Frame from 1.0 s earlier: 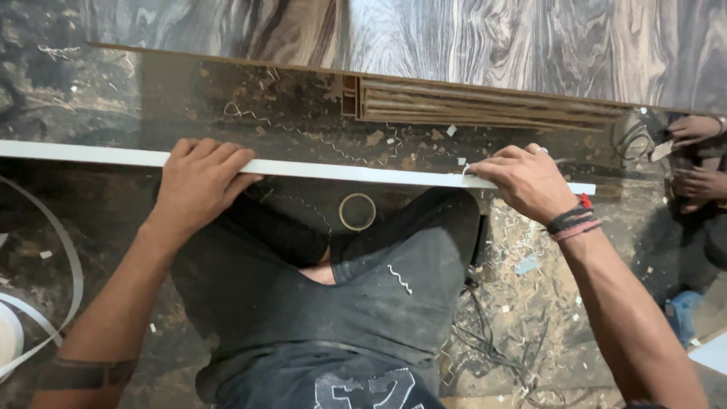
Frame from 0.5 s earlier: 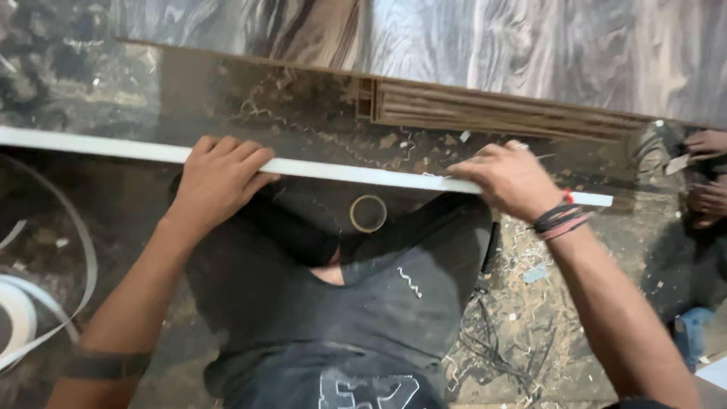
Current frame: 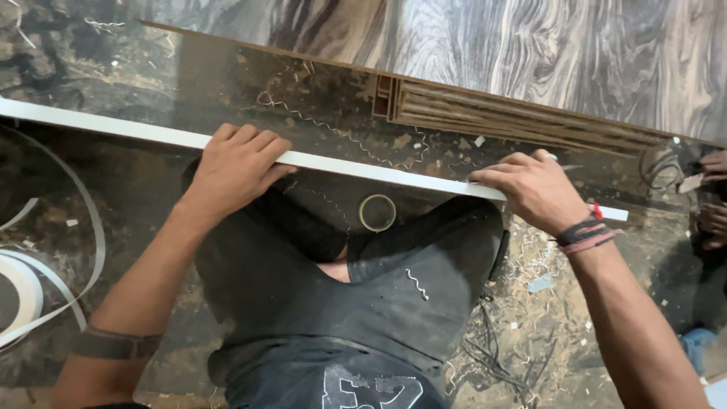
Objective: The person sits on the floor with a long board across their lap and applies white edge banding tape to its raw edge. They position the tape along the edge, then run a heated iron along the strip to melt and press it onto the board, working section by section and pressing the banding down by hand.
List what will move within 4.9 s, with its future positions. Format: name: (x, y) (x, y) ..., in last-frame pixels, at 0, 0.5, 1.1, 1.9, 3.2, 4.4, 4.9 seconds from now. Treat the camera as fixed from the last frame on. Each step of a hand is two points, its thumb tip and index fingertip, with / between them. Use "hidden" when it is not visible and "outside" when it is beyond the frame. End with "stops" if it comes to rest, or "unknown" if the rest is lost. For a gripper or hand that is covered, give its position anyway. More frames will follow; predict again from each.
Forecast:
long wood-grain board with white edge: (309, 161) (273, 162) (262, 160) (410, 176) (315, 169) (438, 181) (391, 180)
left hand: (292, 171)/(284, 149) (278, 169)/(266, 149) (254, 163)/(223, 139) (389, 184)/(371, 163) (316, 170)/(293, 148) (318, 171)/(287, 150) (218, 152)/(141, 96)
right hand: (503, 186)/(476, 176) (450, 174)/(423, 166) (423, 167)/(403, 160) (577, 197)/(550, 186) (416, 165)/(389, 155) (499, 179)/(473, 169) (428, 164)/(400, 155)

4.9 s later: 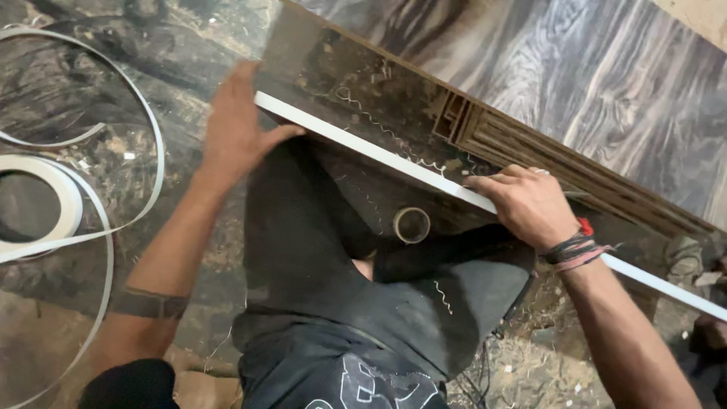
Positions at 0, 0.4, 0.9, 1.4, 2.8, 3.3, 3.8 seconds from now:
long wood-grain board with white edge: (483, 203) (427, 200) (374, 184) (559, 216) (613, 239) stops
white edge banding strip trailing from its roll: (159, 153) (159, 153) (159, 153) (159, 153) (163, 150) (330, 119) (358, 158)
small dark flat scraper: hidden hidden (419, 99) (473, 257) (475, 285) hidden hidden
left hand: (305, 132)/(259, 63) (310, 133)/(265, 76) (288, 124)/(279, 95) (286, 117)/(282, 97) (200, 163)/(166, 159) (384, 235)/(377, 226) (323, 144)/(347, 141)
right hand: (495, 195)/(470, 180) (317, 114)/(305, 105) (412, 99)/(418, 85) (476, 259)/(472, 251) (463, 293)/(493, 266) (435, 271)/(442, 244) (463, 268)/(470, 247)

